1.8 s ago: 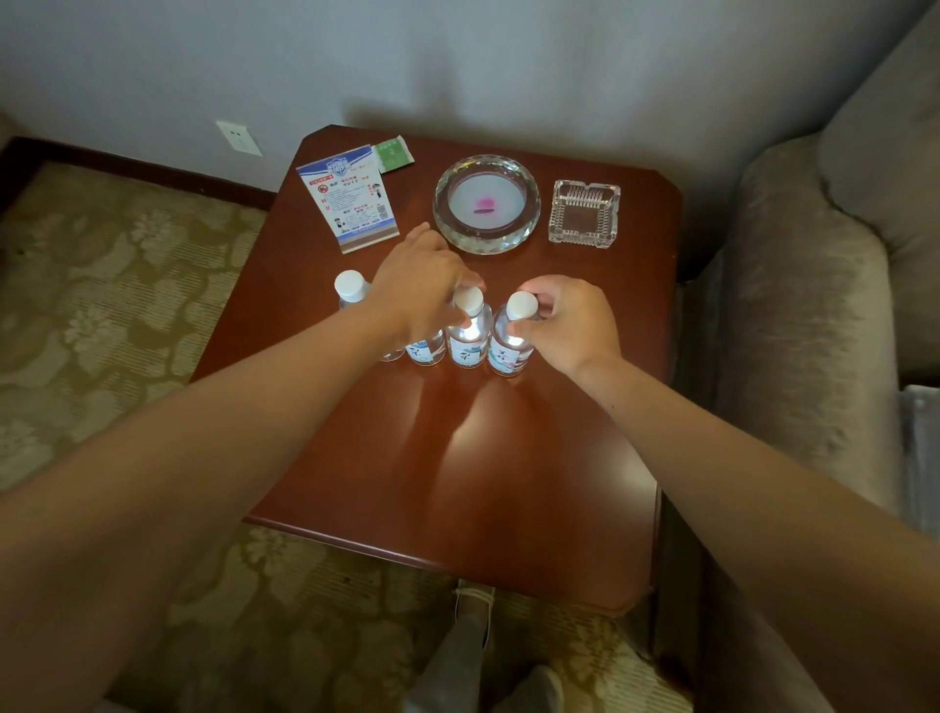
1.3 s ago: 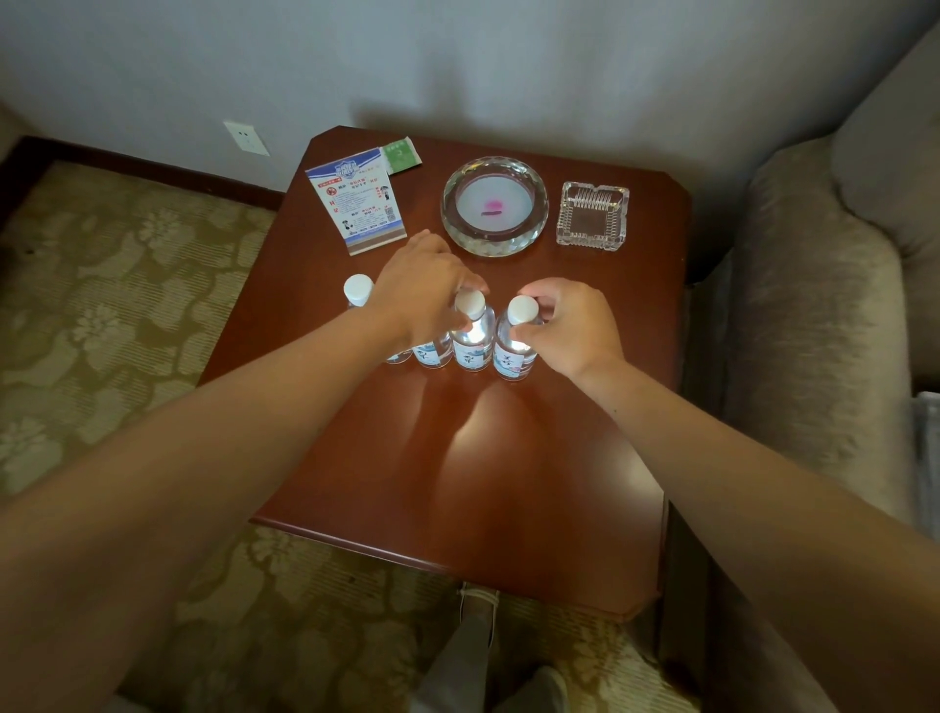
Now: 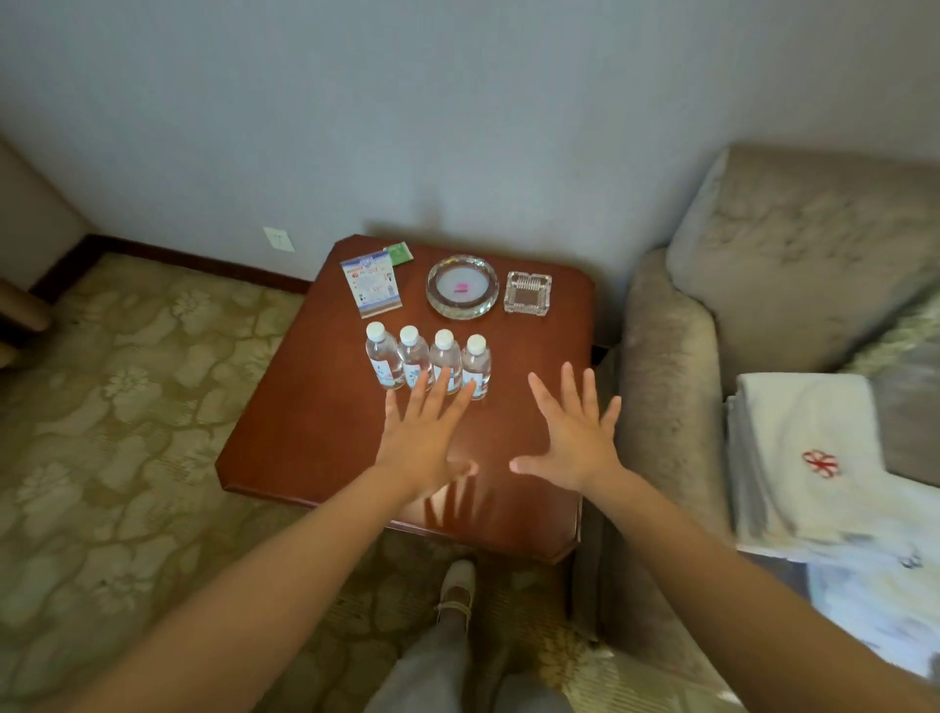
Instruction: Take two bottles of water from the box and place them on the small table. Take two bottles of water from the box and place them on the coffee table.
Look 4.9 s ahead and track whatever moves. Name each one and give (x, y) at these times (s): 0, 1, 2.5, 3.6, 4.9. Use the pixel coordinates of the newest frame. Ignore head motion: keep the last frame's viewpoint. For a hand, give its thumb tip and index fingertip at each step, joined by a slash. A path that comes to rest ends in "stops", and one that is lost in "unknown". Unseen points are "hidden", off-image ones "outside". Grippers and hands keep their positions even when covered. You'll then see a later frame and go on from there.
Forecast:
left hand: (479, 458)/(468, 374) (860, 635)/(933, 523) unknown
right hand: (507, 459)/(535, 369) (837, 701)/outside unknown

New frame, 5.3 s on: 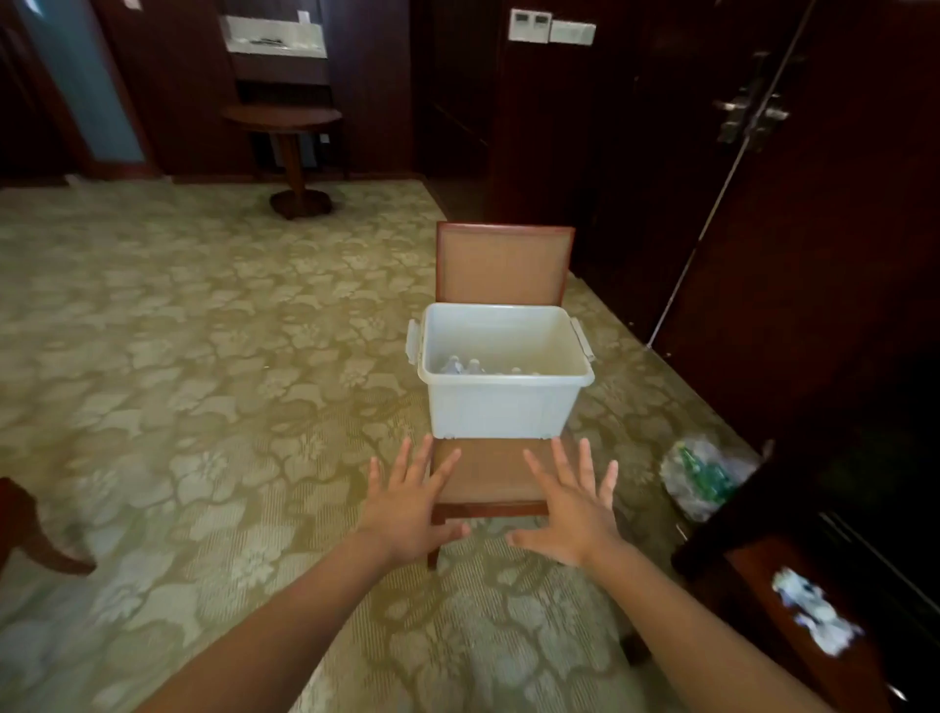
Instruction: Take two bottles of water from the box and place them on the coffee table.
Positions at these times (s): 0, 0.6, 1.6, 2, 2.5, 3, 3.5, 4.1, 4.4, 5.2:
clear water bottle with floral label: hidden hidden (458, 360) (456, 372) (456, 377) (469, 357) (460, 322) (406, 316) (353, 341) (69, 552)
clear water bottle with floral label: hidden hidden (474, 371) (474, 378) (475, 378) (491, 356) (478, 336) (427, 316) (377, 331) (118, 503)
left hand: (471, 524)/(455, 444) (461, 360)/(452, 318) (469, 372)/(455, 356) (459, 373)/(446, 368) (463, 376)/(444, 375) (470, 352)/(460, 354) (464, 314)/(451, 319) (405, 303)/(391, 317) (349, 331)/(330, 339) (55, 536)/(3, 571)
right hand: (507, 535)/(528, 444) (494, 358)/(510, 315) (472, 373)/(477, 362) (464, 370)/(477, 373) (466, 372)/(478, 371) (487, 351)/(489, 348) (480, 329)/(480, 333) (427, 307)/(419, 312) (375, 323)/(364, 327) (98, 499)/(75, 496)

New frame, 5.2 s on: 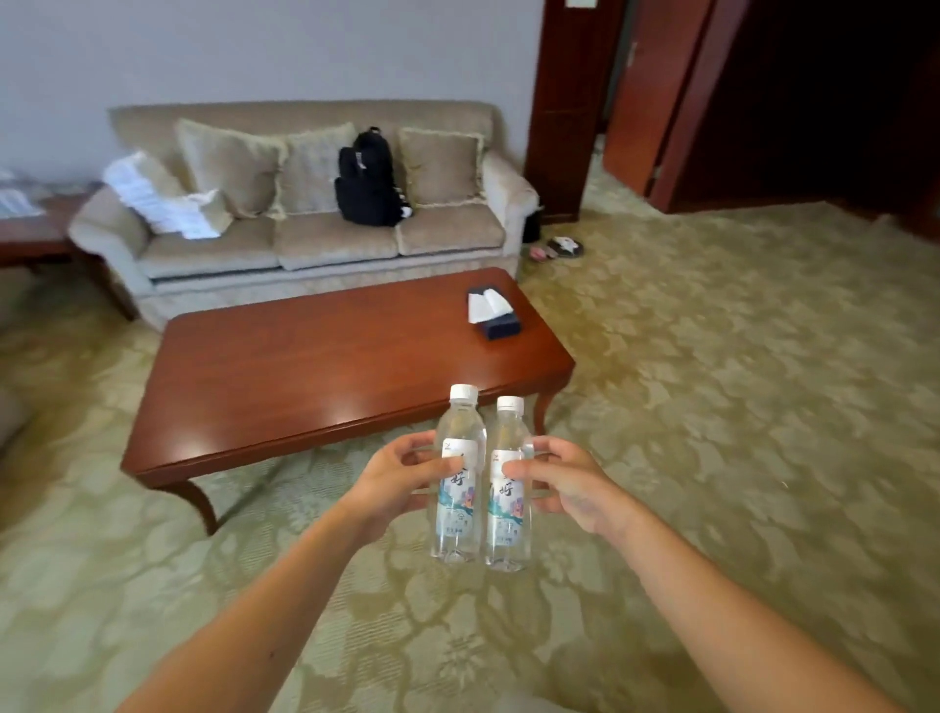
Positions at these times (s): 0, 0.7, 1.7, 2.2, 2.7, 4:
clear water bottle with floral label: (458, 478) (339, 349) (232, 271) (263, 325) (267, 345) (269, 347)
clear water bottle with floral label: (508, 487) (378, 345) (261, 268) (283, 321) (287, 343) (289, 343)
left hand: (461, 466)/(448, 443) (341, 344)/(322, 337) (234, 280)/(226, 268) (266, 332)/(257, 315) (270, 351)/(261, 336) (276, 360)/(261, 343)
right hand: (502, 474)/(513, 450) (374, 340)/(380, 331) (265, 274)/(273, 262) (285, 326)/(290, 310) (288, 348)/(292, 331) (293, 356)/(296, 342)

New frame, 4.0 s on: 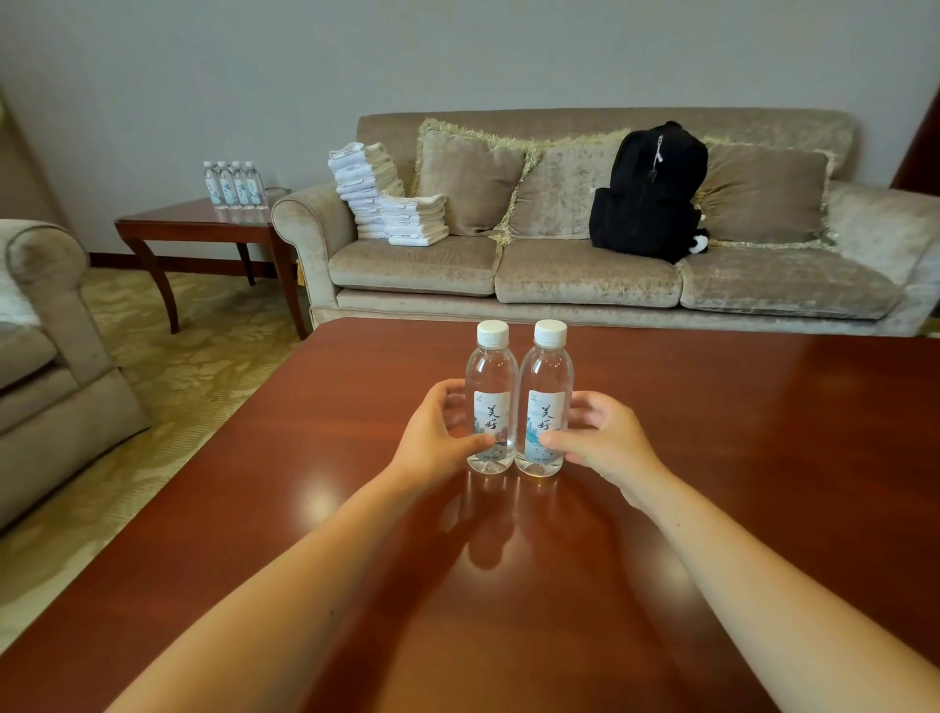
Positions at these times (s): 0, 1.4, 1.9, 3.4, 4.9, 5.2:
left hand: (496, 442)/(471, 387) (510, 519)/(472, 432) (624, 273)/(518, 184) unknown
right hand: (542, 443)/(555, 406) (556, 528)/(587, 433) (691, 273)/(710, 181) unknown

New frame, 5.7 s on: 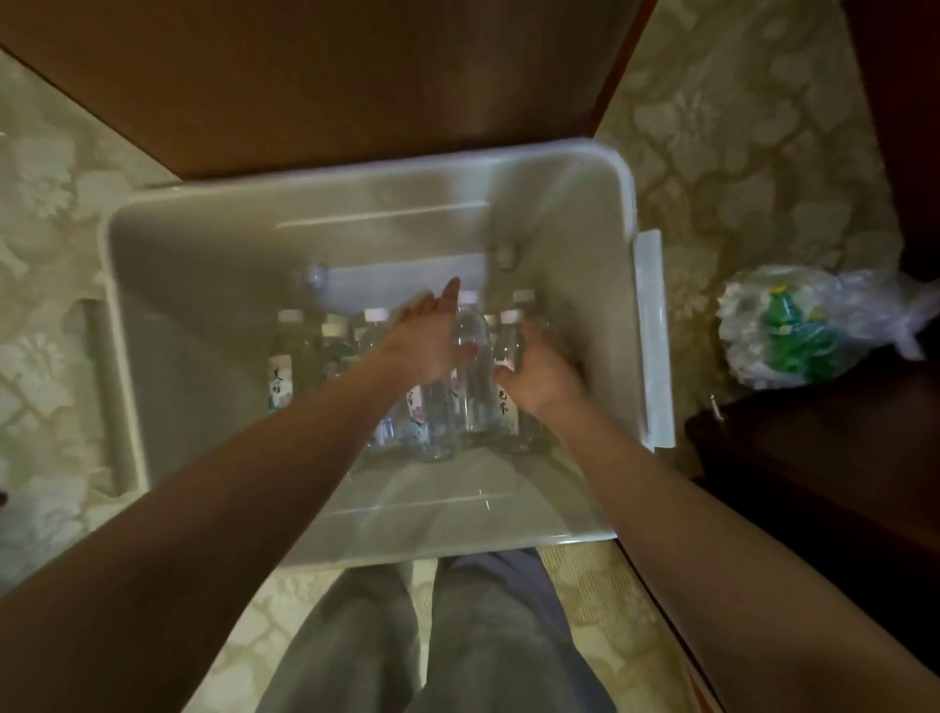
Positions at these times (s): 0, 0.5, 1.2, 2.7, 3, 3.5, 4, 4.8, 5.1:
clear water bottle with floral label: (472, 366) (472, 363) (459, 396) outside outside outside outside outside outside
clear water bottle with floral label: (513, 382) (514, 385) (504, 391) outside outside outside outside outside outside
left hand: (480, 344)/(453, 272) (485, 329)/(458, 277) (468, 416)/(458, 350) outside outside outside outside outside outside
right hand: (484, 362)/(507, 330) (491, 352)/(513, 314) (487, 389)/(497, 345) outside outside outside outside outside outside

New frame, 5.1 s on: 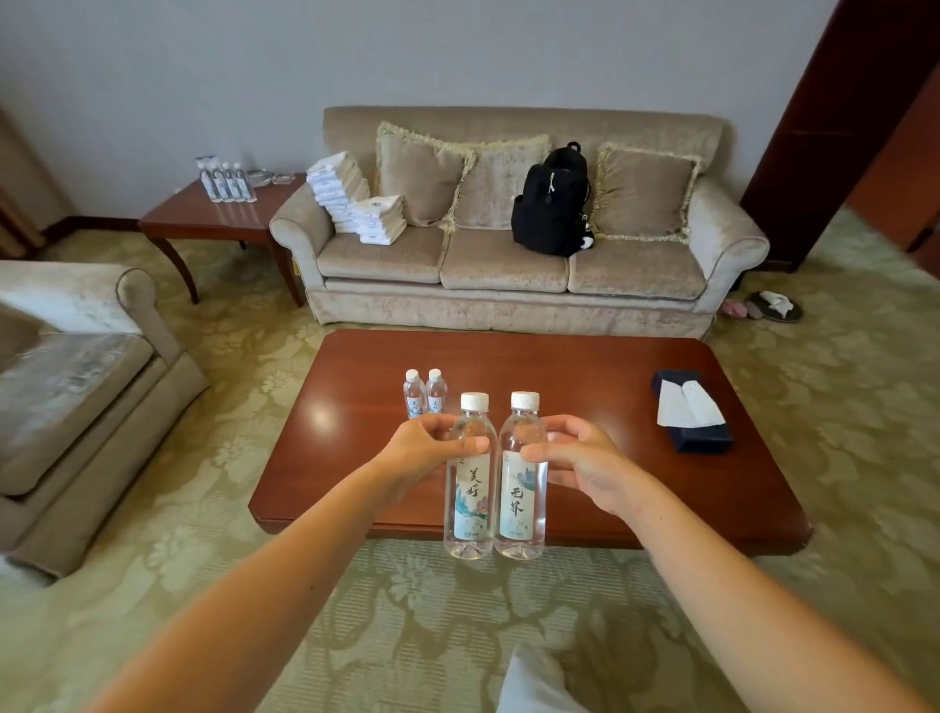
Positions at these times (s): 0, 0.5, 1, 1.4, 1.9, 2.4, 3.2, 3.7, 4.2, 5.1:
clear water bottle with floral label: (470, 479) (482, 369) (486, 408) (482, 420) (481, 416) (481, 412) (467, 405) (458, 401) stops
clear water bottle with floral label: (520, 478) (516, 369) (508, 409) (503, 419) (502, 424) (502, 418) (490, 403) (479, 399) stops
left hand: (488, 448)/(471, 430) (492, 361)/(476, 355) (494, 408)/(482, 389) (488, 418)/(481, 396) (486, 424)/(475, 396) (489, 431)/(470, 415) (469, 430)/(462, 420) (465, 430)/(452, 415) (467, 430)/(452, 414) (474, 457)/(462, 428)
right hand: (519, 456)/(526, 427) (516, 369)/(520, 350) (508, 411)/(514, 392) (503, 419)/(510, 400) (502, 425)/(508, 404) (499, 441)/(508, 422) (487, 427)/(494, 407) (477, 422)/(484, 403) (480, 420)/(481, 400) (480, 456)/(492, 422)

